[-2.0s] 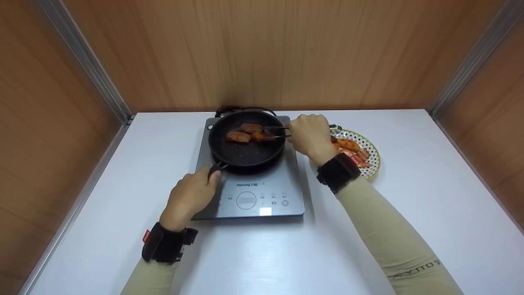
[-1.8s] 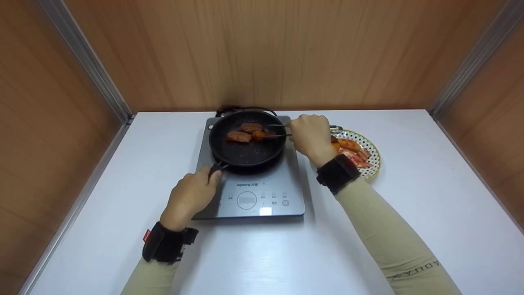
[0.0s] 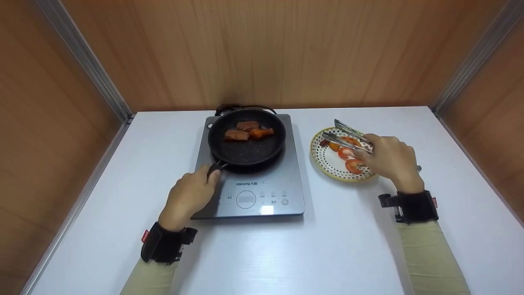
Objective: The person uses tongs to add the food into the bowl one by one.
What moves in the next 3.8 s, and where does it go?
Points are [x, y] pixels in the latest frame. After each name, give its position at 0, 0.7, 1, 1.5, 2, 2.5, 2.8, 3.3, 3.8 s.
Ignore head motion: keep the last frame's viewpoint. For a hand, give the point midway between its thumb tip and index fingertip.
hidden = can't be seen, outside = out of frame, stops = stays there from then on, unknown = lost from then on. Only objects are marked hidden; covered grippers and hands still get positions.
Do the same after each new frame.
metal tongs: [360, 143] [359, 149] [358, 151] stops
right hand: [355, 146] [356, 151] [354, 154] [353, 156] stops

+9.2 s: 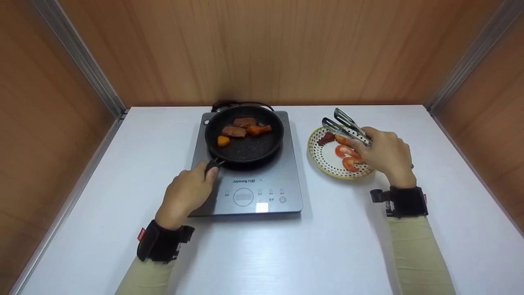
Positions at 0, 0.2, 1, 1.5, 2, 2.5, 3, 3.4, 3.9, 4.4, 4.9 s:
metal tongs: [358, 135] [364, 137] [370, 145] [369, 146] [367, 148] [367, 147] [367, 147] [368, 148] [368, 147] [370, 146] [370, 143]
right hand: [351, 137] [357, 138] [365, 148] [365, 149] [363, 150] [362, 150] [362, 150] [363, 150] [363, 150] [364, 148] [363, 144]

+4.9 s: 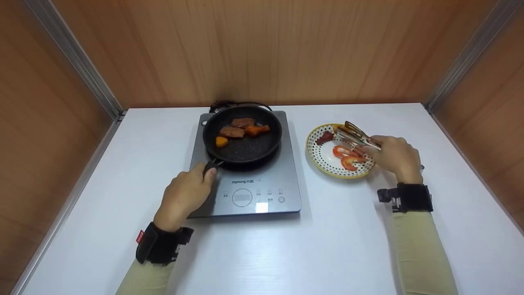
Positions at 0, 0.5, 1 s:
metal tongs: [368, 142] [362, 137] [352, 136]
orange glazed chicken wing: [342, 130] [333, 126] [321, 124]
right hand: [362, 143] [355, 140] [345, 138]

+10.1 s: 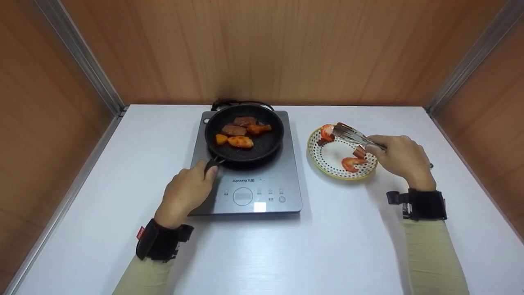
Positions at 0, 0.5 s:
metal tongs: [367, 142] [345, 139]
orange and white shrimp: [328, 131] [306, 131]
right hand: [363, 144] [342, 143]

